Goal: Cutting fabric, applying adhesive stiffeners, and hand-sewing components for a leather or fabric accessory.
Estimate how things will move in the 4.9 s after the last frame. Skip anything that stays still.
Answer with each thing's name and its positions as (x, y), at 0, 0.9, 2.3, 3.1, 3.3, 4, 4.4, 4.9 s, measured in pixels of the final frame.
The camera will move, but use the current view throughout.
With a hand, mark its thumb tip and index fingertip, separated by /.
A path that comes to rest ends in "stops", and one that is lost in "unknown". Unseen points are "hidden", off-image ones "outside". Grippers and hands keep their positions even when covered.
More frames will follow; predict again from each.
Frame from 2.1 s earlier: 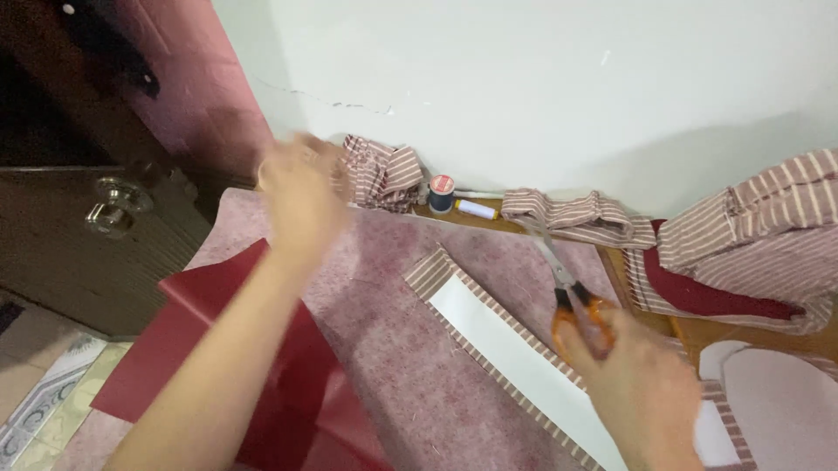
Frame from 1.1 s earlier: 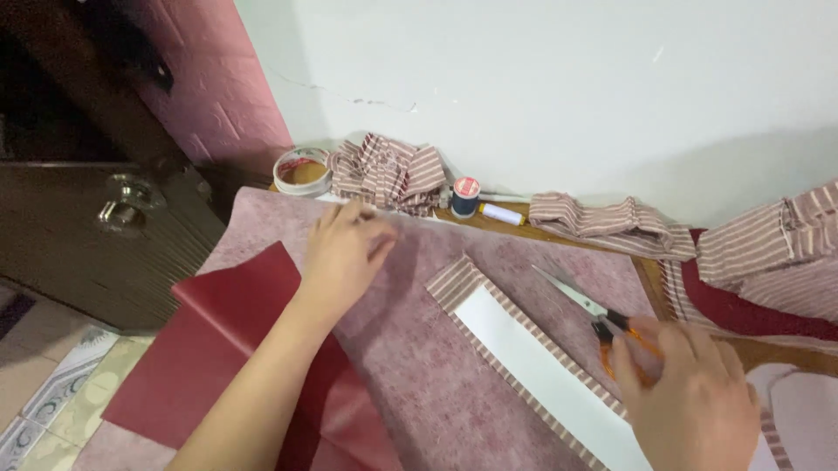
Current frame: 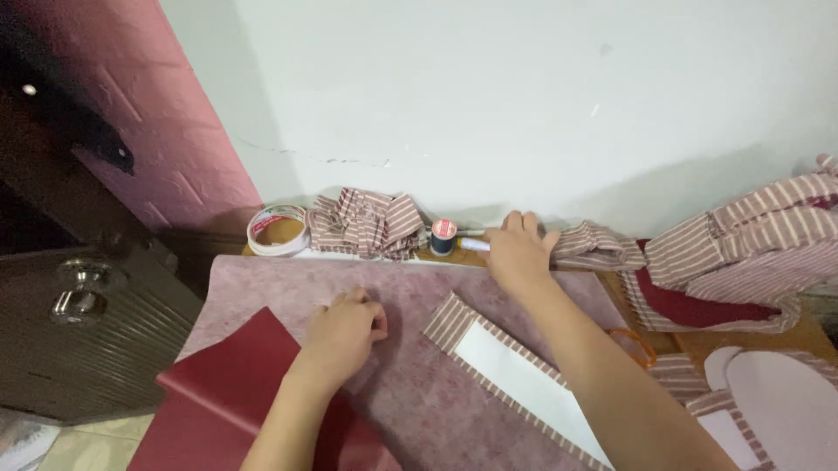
white thread spool with yellow ends: (477, 245) (563, 382) (559, 423) (567, 443) (531, 412) (440, 372) (412, 362) (377, 344)
sewing needle: hidden hidden hidden hidden hidden (494, 418) (494, 418) (520, 424)
left hand: (379, 331)/(379, 337) (498, 441)/(499, 372) (571, 443)/(570, 406) (584, 470)/(592, 425) (542, 437)/(551, 396) (452, 392)/(454, 371) (420, 376)/(428, 365) (500, 450)/(504, 433)
right hand: (481, 252)/(487, 248) (576, 413)/(565, 384) (573, 445)/(573, 415) (639, 401)/(633, 400) (682, 395)/(682, 385) (712, 375)/(758, 354) (722, 371)/(752, 345) (756, 378)/(772, 361)

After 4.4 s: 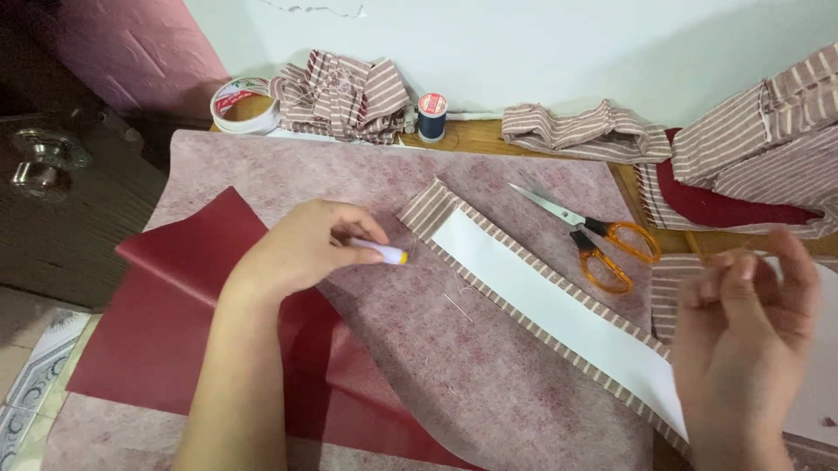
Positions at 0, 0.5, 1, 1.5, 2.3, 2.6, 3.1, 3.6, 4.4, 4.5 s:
white thread spool with yellow ends: (380, 253) (345, 230) stops
sewing needle: (456, 306) (481, 312) (510, 319) (544, 326) (520, 264) (527, 266) (533, 277) (541, 292) (555, 297) (539, 272)
left hand: (378, 261)/(389, 250) (460, 340)/(467, 324) (491, 325)/(482, 319) (545, 328)/(557, 309) (526, 260)/(530, 264) (524, 264)/(525, 277) (531, 277)/(527, 275) (544, 294)/(537, 294) (555, 298)/(551, 296) (539, 273)/(536, 279)
right hand: (729, 266)/(776, 233) (770, 273)/(796, 254) (604, 312)/(630, 264) (548, 346)/(568, 292) (539, 291)/(541, 254) (536, 282)/(540, 258) (559, 271)/(559, 268) (551, 287)/(549, 277) (566, 282)/(558, 282) (568, 281)/(566, 270)

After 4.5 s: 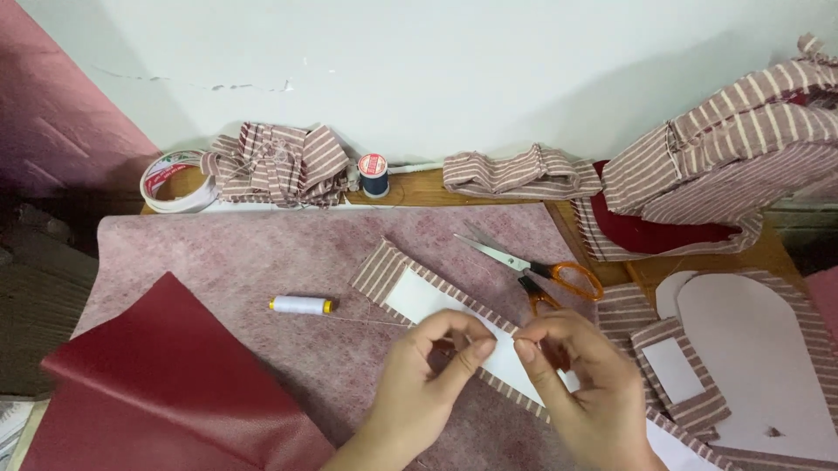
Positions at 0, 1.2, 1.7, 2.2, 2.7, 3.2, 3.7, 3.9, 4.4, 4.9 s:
sewing needle: (495, 339) (499, 338) (511, 351) (511, 357) (515, 363) (519, 367) stops
left hand: (494, 344)/(492, 347) (498, 347)/(496, 348) (511, 361)/(511, 354) (510, 366)/(511, 362) (515, 370)/(515, 365) (517, 375)/(516, 370) (518, 375)/(516, 371) (519, 378)/(518, 371) stops
right hand: (521, 350)/(518, 339) (515, 350)/(516, 337) (519, 360)/(523, 350) (512, 353)/(520, 350) (515, 354)/(523, 351) (520, 357)/(531, 353) (523, 357)/(536, 354) (523, 357)/(535, 354) (521, 364)/(536, 360) (525, 362)/(535, 362)

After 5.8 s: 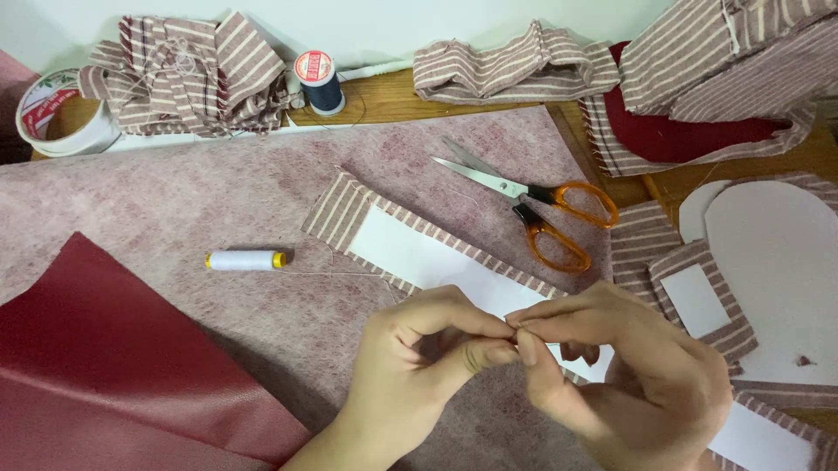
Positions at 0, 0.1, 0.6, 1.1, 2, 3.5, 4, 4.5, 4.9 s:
white thread spool with yellow ends: (246, 260) (246, 260) (246, 260) (246, 260) (245, 261) (206, 234) outside outside (99, 156)
sewing needle: (515, 338) (513, 337) (505, 328) (483, 321) hidden outside outside hidden hidden
left hand: (513, 349)/(512, 340) (512, 350)/(511, 338) (508, 339)/(498, 331) (484, 316)/(476, 313) (239, 263)/(236, 271) (149, 243)/(151, 211) outside outside (57, 209)/(61, 182)
right hand: (518, 329)/(531, 325) (512, 331)/(529, 326) (522, 325)/(501, 323) (491, 327)/(475, 313) (506, 384)/(505, 380) outside outside (524, 392)/(522, 396) (617, 317)/(629, 261)

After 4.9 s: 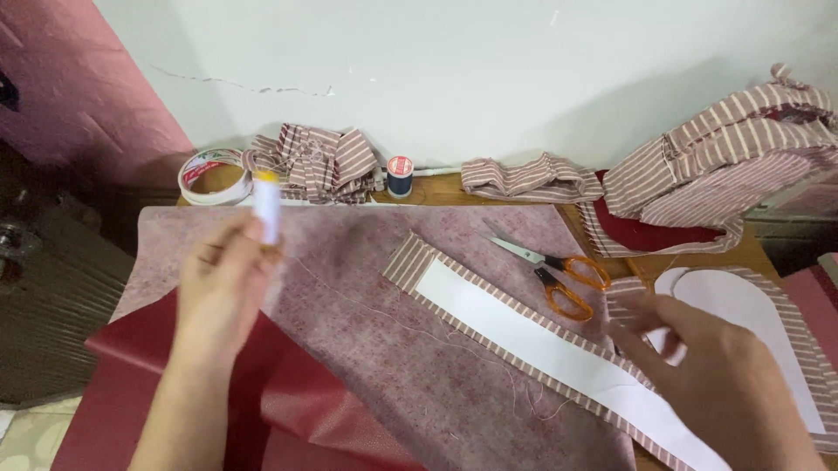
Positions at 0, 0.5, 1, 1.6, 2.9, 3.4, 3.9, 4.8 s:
orange-handled scissors: (543, 264) (543, 264) (543, 264) (543, 264) (535, 294) (458, 349) (475, 326) (534, 265)
white thread spool with yellow ends: (267, 207) (414, 329) (329, 247) (217, 219) (311, 238) (401, 295) (344, 249) (450, 193)
left hand: (257, 234)/(260, 218) (398, 343)/(418, 328) (304, 255)/(314, 233) (182, 209)/(196, 201) (295, 261)/(278, 251) (378, 317)/(364, 285) (312, 267)/(310, 257) (446, 193)/(439, 185)
right hand: (618, 337)/(623, 301) (432, 371)/(423, 344) (479, 313)/(467, 316) (495, 300)/(493, 309) (526, 322)/(515, 318) (498, 371)/(487, 380) (511, 320)/(507, 397) (544, 286)/(549, 277)

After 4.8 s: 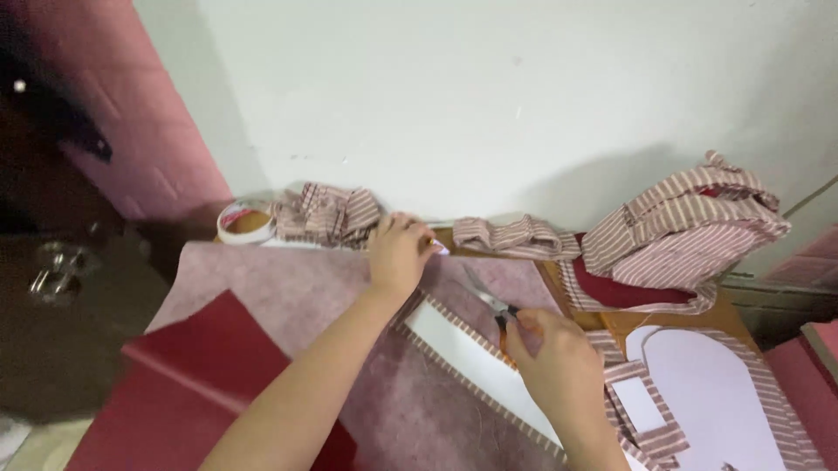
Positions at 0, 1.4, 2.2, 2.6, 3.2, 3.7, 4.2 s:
length of white thread: hidden (445, 382) (443, 388) (459, 395) (462, 396) (447, 382) (452, 386)
left hand: (435, 246)/(429, 239) (386, 349)/(384, 352) (350, 302)/(350, 297) (362, 307)/(358, 292) (397, 331)/(394, 307) (432, 358)/(428, 332) (439, 364)/(438, 338)
right hand: (509, 331)/(517, 324) (512, 334)/(512, 331) (579, 321)/(580, 316) (632, 370)/(633, 366) (644, 429)/(638, 426) (452, 373)/(453, 363) (456, 361)/(447, 355)

